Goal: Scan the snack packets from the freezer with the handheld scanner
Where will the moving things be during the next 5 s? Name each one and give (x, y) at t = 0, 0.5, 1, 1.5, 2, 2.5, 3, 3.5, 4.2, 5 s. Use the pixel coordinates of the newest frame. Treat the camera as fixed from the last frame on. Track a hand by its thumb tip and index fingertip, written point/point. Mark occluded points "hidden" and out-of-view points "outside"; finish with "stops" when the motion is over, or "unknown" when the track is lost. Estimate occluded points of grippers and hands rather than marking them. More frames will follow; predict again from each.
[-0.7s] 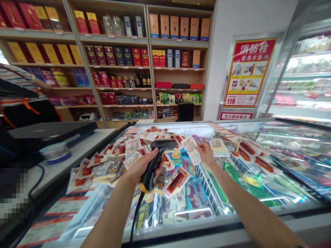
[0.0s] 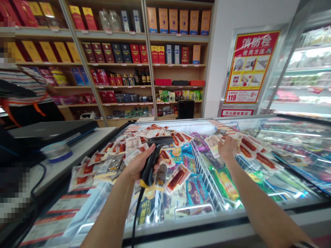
black and yellow barcode scanner: (153, 158) (153, 157) (160, 161) (154, 157) (149, 156) (152, 159) (158, 161) (157, 159) (150, 156) (156, 160)
long red sausage packet: (177, 178) (175, 175) (192, 145) (204, 144) (247, 166) stops
small red snack packet: hidden hidden hidden (177, 140) (174, 140) (183, 147) (193, 143) (194, 142) (215, 144) (215, 144)
clear packet of dark snack: hidden hidden hidden hidden hidden hidden hidden (176, 147) (173, 147) (189, 142)
left hand: (155, 147)/(160, 158) (156, 147)/(159, 155) (163, 150)/(169, 158) (156, 147)/(163, 154) (152, 145)/(159, 152) (155, 146)/(160, 156) (162, 149)/(165, 159) (160, 148)/(163, 157) (153, 145)/(157, 153) (160, 148)/(163, 158)
right hand: (219, 141)/(221, 138) (181, 174)/(185, 171) (196, 145)/(196, 145) (210, 144)/(210, 145) (181, 139)/(183, 140) (190, 149)/(192, 149) (194, 148)/(195, 139) (194, 147)/(195, 138) (177, 144)/(185, 140) (188, 150)/(195, 135)

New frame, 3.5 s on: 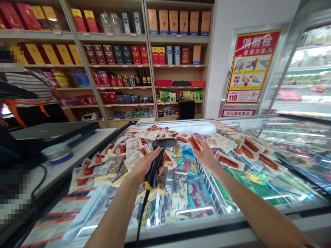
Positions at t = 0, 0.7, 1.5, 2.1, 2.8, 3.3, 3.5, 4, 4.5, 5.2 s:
black and yellow barcode scanner: (157, 161) (150, 158) (156, 162) (153, 159) (153, 160) (157, 163) (156, 162) (151, 159) (151, 160) (155, 162)
small red snack packet: (195, 144) (217, 146) (217, 146) (217, 146) (217, 146) (217, 146) (217, 146) hidden hidden hidden
clear packet of dark snack: (176, 148) (173, 149) (190, 143) (218, 143) (213, 145) (213, 145) (213, 145) hidden hidden hidden
small red snack packet: (182, 138) (182, 138) (182, 138) (182, 138) (184, 143) (191, 144) (193, 143) (208, 140) (212, 143) (212, 143)
small red snack packet: hidden hidden hidden hidden hidden hidden hidden (185, 137) (185, 143) (186, 150)
left hand: (161, 149)/(163, 158) (153, 146)/(158, 154) (160, 149)/(163, 159) (156, 147)/(159, 157) (156, 148)/(160, 158) (161, 150)/(163, 159) (159, 150)/(162, 159) (155, 147)/(158, 156) (155, 147)/(159, 157) (159, 149)/(162, 159)
right hand: (195, 148)/(196, 139) (178, 145)/(186, 141) (189, 151)/(196, 135) (216, 144)/(219, 140) (186, 148)/(190, 144) (193, 149)/(195, 146) (195, 148)/(197, 145) (208, 140)/(210, 136) unknown

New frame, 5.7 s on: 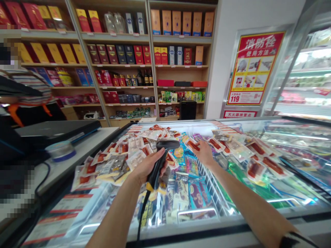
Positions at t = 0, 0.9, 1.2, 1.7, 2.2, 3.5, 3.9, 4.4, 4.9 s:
black and yellow barcode scanner: (159, 163) (149, 158) (151, 160) (156, 161) (153, 160) (157, 161) (152, 161) (145, 157) (148, 158)
small red snack packet: (193, 146) (213, 148) (213, 148) (213, 148) hidden hidden hidden hidden hidden
small red snack packet: (172, 161) (168, 157) (175, 152) (190, 144) (211, 144) (216, 149) hidden hidden hidden
dark snack packet with yellow edge: (165, 179) (165, 179) (165, 179) (165, 179) (165, 179) (196, 143) (203, 148) (210, 147) (210, 147)
left hand: (164, 150)/(166, 160) (153, 146)/(157, 155) (156, 147)/(160, 156) (161, 150)/(163, 159) (156, 147)/(160, 156) (160, 149)/(164, 158) (156, 147)/(162, 156) (149, 145)/(155, 152) (152, 146)/(156, 154)
right hand: (194, 148)/(196, 146) (173, 156)/(176, 152) (177, 155)/(178, 151) (191, 148)/(191, 141) (210, 147)/(212, 145) (196, 143)/(199, 135) (209, 146)/(206, 141) (187, 139)/(187, 138) (178, 141)/(178, 141)

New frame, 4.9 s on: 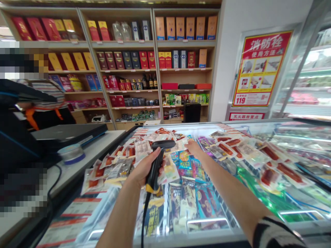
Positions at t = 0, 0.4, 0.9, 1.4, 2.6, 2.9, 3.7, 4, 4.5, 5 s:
black and yellow barcode scanner: (156, 163) (162, 165) (163, 165) (162, 165) (162, 168) (154, 168) (137, 198) (156, 197) (161, 191) (165, 182)
white snack packet: (180, 145) (200, 145) (202, 144) (200, 144) (200, 146) (209, 149) (220, 154) stops
white snack packet with yellow edge: (169, 169) (169, 169) (169, 169) (169, 169) (169, 169) (169, 169) (186, 173) (200, 173) (200, 170) (200, 168)
left hand: (160, 150)/(165, 158) (167, 152)/(169, 161) (167, 153)/(171, 162) (166, 152)/(170, 161) (165, 155)/(170, 164) (157, 154)/(162, 165) (140, 177)/(147, 188) (159, 176)/(167, 187) (165, 170)/(172, 181) (165, 161)/(177, 172)
right hand: (184, 145)/(184, 144) (208, 147)/(207, 143) (211, 146)/(209, 142) (209, 147)/(208, 142) (210, 147)/(209, 144) (220, 148)/(218, 146) (192, 162)/(195, 166) (204, 164)/(207, 168) stops

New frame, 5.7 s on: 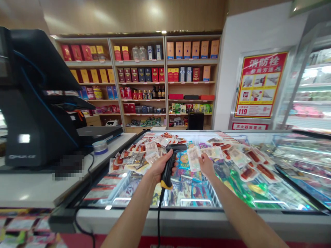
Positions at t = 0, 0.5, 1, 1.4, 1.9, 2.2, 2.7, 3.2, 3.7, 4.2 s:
black and yellow barcode scanner: (170, 163) (136, 172) (129, 176) (142, 175) (165, 168) (167, 164) (171, 157) (136, 159) (149, 157) (164, 157)
white snack packet with yellow edge: (194, 159) (218, 156) (220, 160) (220, 160) (220, 160) (220, 160) (220, 160) hidden hidden hidden
white snack packet: hidden (157, 166) (155, 166) (184, 161) (190, 161) (193, 159) (197, 153) (207, 154) stops
dark snack packet with yellow edge: hidden (148, 189) (148, 189) (148, 189) (148, 189) (148, 189) (148, 189) (148, 189) (163, 165) (173, 149)
left hand: (171, 151)/(175, 159) (139, 160)/(144, 168) (131, 164)/(137, 171) (144, 162)/(151, 170) (167, 155)/(171, 164) (169, 150)/(174, 159) (172, 145)/(176, 153) (139, 150)/(144, 154) (151, 147)/(156, 152) (166, 146)/(170, 153)
right hand: (200, 158)/(200, 160) (224, 155)/(227, 153) (158, 165)/(163, 166) (188, 160)/(189, 162) (193, 160)/(194, 163) (196, 158)/(197, 162) (201, 154)/(202, 157) (181, 163)/(183, 152) (168, 164)/(168, 156) (178, 160)/(180, 150)

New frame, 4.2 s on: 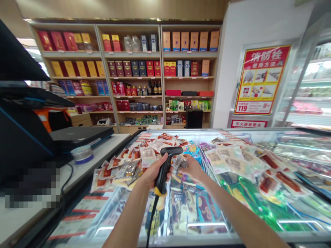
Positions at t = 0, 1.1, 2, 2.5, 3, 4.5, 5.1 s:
black and yellow barcode scanner: (164, 169) (168, 162) (162, 163) (159, 165) (164, 166) (167, 165) (157, 161)
dark snack packet with yellow edge: (179, 164) (211, 149) (211, 149) hidden hidden hidden hidden
small red snack packet: (167, 169) (167, 169) (167, 169) (180, 156) (203, 151) (200, 151) (218, 152)
left hand: (166, 154)/(172, 163) (171, 154)/(175, 161) (163, 154)/(168, 162) (162, 153)/(166, 161) (167, 155)/(170, 163) (171, 155)/(173, 164) (161, 151)/(164, 158)
right hand: (181, 169)/(183, 155) (211, 151)/(211, 143) (209, 159)/(206, 154) (180, 158)/(183, 153) (204, 154)/(206, 148) (201, 155)/(204, 148) (218, 153)/(220, 151)

